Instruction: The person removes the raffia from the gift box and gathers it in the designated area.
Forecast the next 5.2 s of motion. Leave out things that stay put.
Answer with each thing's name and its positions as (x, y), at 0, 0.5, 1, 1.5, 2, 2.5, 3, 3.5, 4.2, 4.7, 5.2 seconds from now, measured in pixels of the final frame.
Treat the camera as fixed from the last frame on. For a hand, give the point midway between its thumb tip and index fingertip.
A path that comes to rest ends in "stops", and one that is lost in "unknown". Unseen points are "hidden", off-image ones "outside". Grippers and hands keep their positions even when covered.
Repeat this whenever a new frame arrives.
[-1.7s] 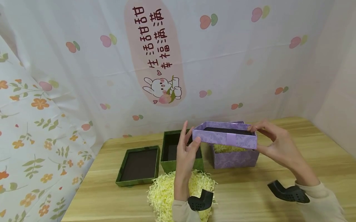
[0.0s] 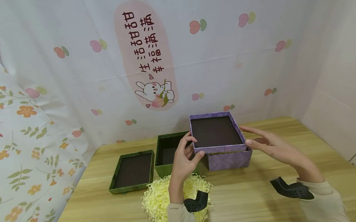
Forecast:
purple gift box lid: (216, 133) (219, 134) (226, 133) (241, 128) (255, 125) (265, 125) (273, 126) (272, 132) (269, 144) stops
left hand: (202, 148) (207, 148) (214, 148) (215, 130) (210, 124) (209, 135) (210, 138) stops
right hand: (247, 134) (248, 136) (253, 136) (266, 131) (280, 129) (291, 129) (302, 130) (299, 136) (294, 147) (291, 147) (280, 126)

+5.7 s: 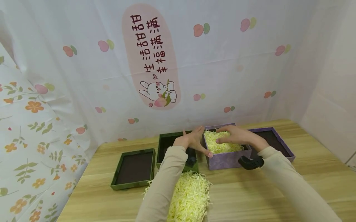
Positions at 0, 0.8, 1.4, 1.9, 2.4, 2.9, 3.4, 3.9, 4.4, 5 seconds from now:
bunch of yellow raffia: (222, 144) (218, 143) (218, 143) (225, 139) (231, 138) (246, 151) (240, 178) (234, 193) (231, 196) hidden
right hand: (219, 136) (214, 149) (217, 143) (217, 138) (230, 128) (243, 135) (238, 166) (232, 186) (223, 199) unknown

